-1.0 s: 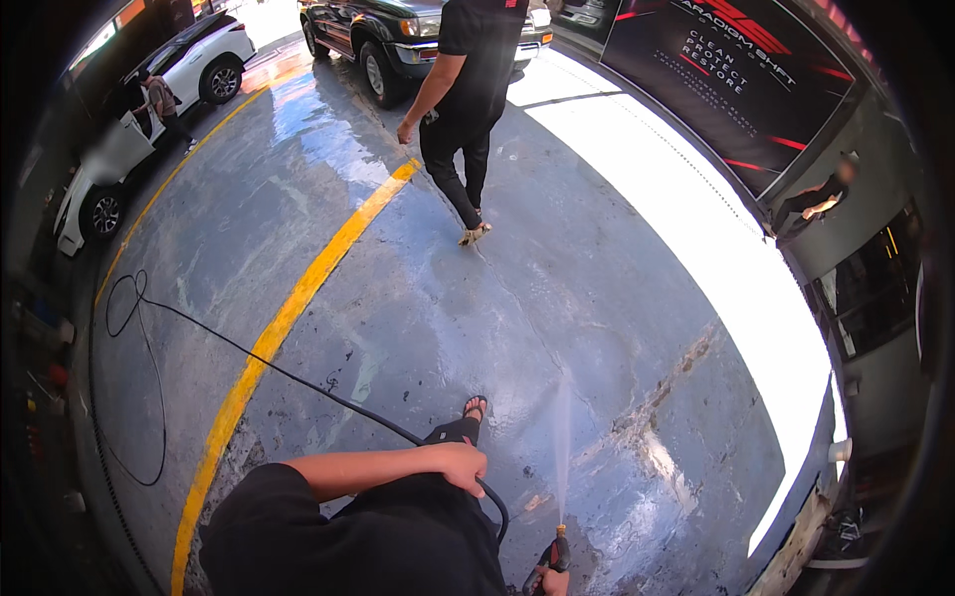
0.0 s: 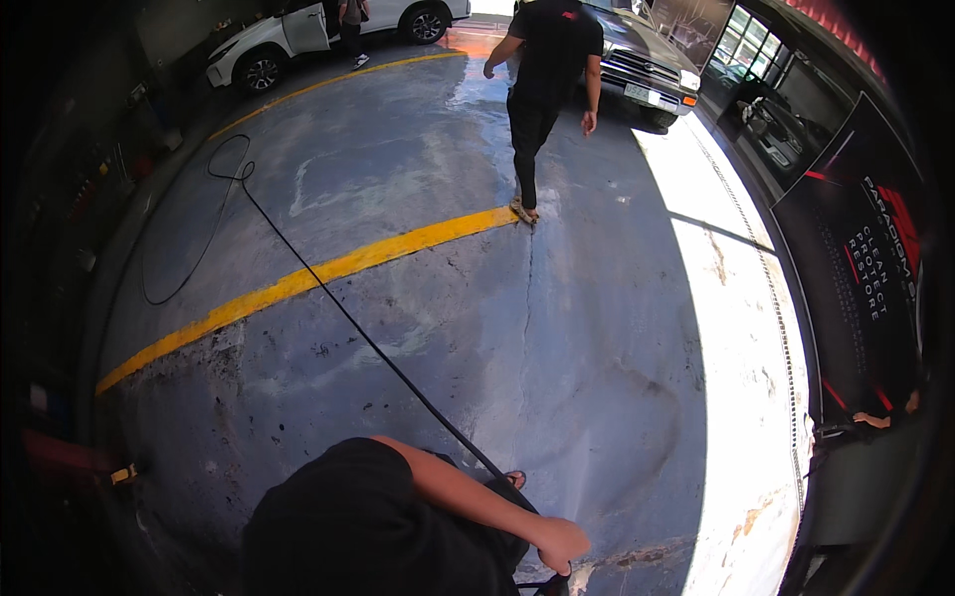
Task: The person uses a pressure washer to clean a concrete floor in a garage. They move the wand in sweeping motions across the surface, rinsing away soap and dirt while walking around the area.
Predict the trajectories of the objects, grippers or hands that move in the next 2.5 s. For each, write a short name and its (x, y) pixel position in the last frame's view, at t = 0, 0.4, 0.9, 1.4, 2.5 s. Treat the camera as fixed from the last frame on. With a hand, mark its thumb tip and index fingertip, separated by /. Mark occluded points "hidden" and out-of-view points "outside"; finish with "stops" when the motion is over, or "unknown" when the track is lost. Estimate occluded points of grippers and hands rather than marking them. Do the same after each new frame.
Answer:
black pressure washer spray gun: (555, 586) (639, 530) (659, 441) (651, 367) (609, 201)
long black pressure washer hose: (351, 320) (373, 294) (379, 229) (404, 164) (377, 188)
left hand: (560, 574)/(554, 555) (635, 514)/(622, 501) (594, 355)/(583, 354) (566, 252)/(552, 259) (480, 26)/(467, 3)
right hand: outside (620, 551)/(618, 559) (638, 447)/(641, 457) (641, 370)/(646, 375) (610, 209)/(617, 208)

